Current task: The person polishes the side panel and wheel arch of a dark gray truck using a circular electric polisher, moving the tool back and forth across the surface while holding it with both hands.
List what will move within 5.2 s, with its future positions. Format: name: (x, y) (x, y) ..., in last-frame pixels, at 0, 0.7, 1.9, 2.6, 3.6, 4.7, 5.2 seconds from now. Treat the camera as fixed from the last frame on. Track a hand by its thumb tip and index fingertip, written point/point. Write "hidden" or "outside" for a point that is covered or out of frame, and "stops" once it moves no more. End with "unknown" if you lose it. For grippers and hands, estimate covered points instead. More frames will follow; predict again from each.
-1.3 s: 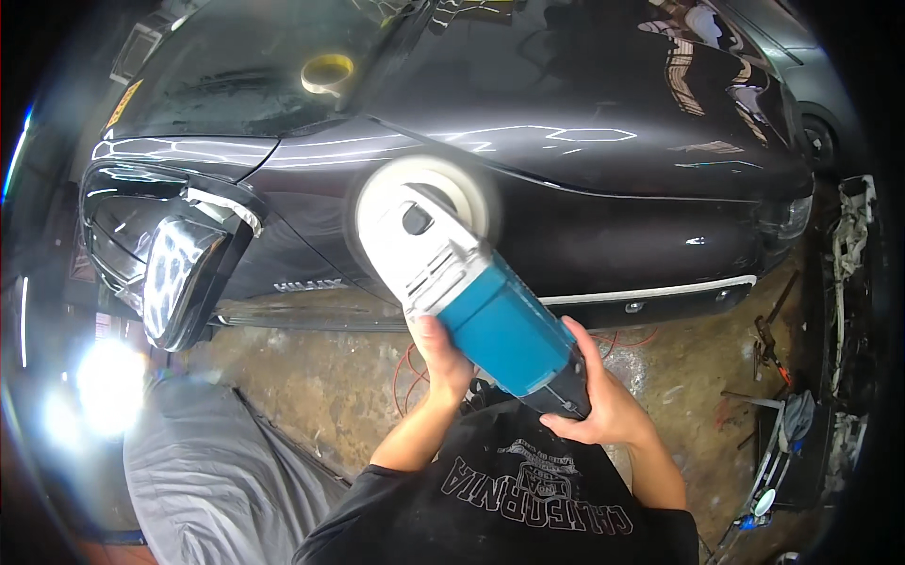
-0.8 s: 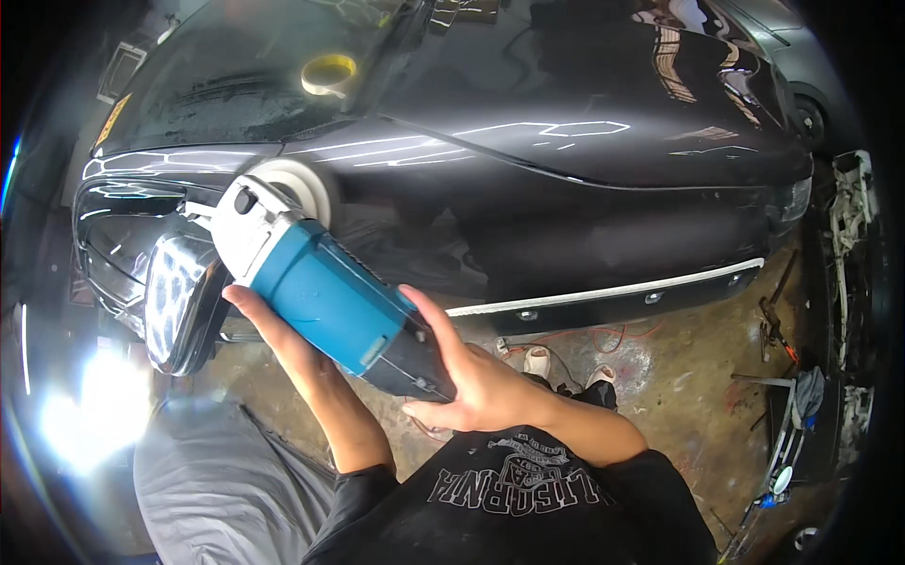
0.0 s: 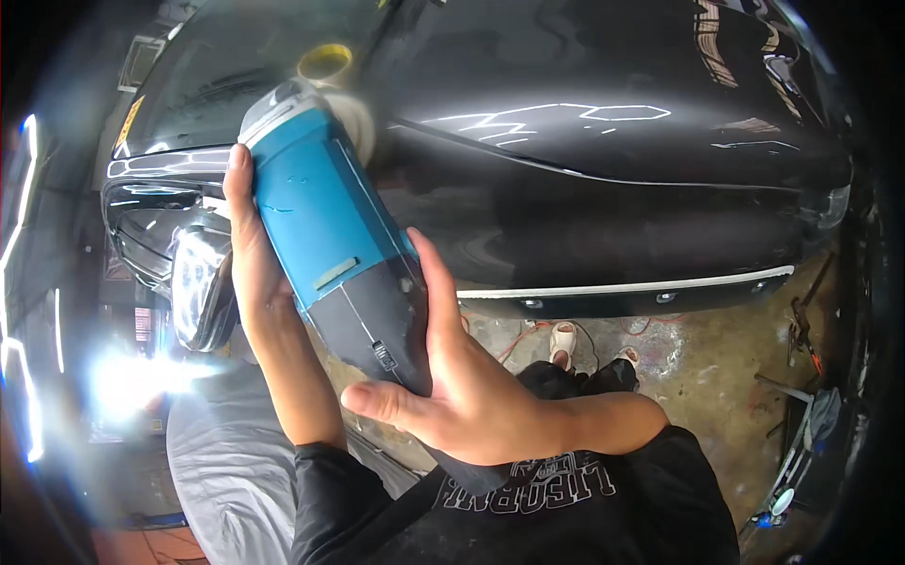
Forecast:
teal electric polisher: (328, 226) (290, 246) (437, 283) (380, 282) (674, 344) (404, 296) (501, 282)
left hand: (229, 161)/(294, 153) (208, 216)/(258, 157) (392, 328)/(416, 247) (341, 323)/(360, 256) (694, 387)/(675, 327) (360, 303)/(379, 266) (449, 290)/(457, 241)
right hand: (351, 399)/(416, 242) (320, 396)/(391, 236) (541, 390)/(543, 297) (462, 374)/(469, 286) (628, 441)/(667, 395) (459, 377)/(480, 321) (525, 376)/(575, 320)

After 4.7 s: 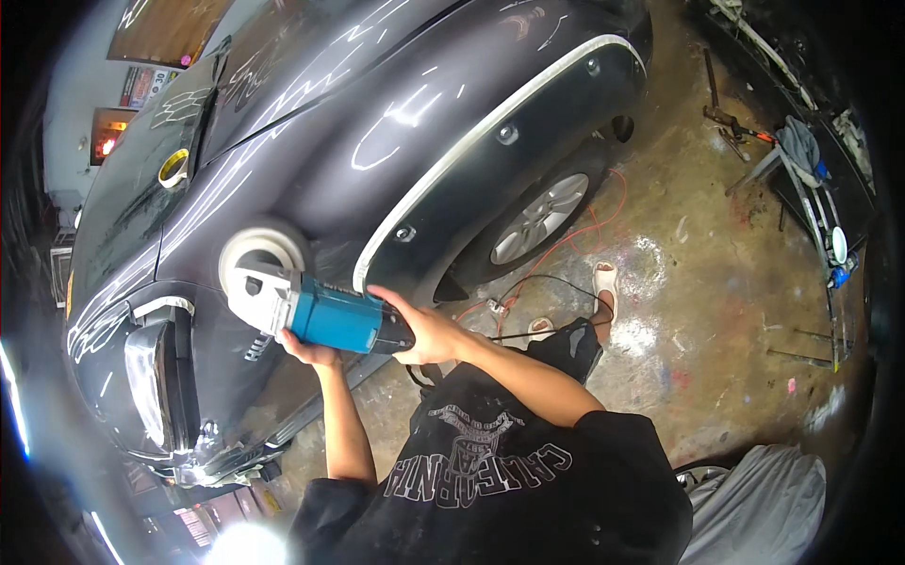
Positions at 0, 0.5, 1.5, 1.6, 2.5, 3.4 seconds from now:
teal electric polisher: (304, 304) (356, 227) (508, 27) (531, 17) (456, 105) (362, 100)
left hand: (276, 333)/(281, 298) (316, 260)/(312, 227) outside/(453, 1) outside (456, 101)/(397, 97) (282, 120)/(301, 112)
right hand: (401, 354)/(377, 284) (446, 301)/(446, 216) (594, 109)/(575, 80) (611, 91)/(594, 67) (531, 218)/(534, 128) (489, 187)/(461, 56)

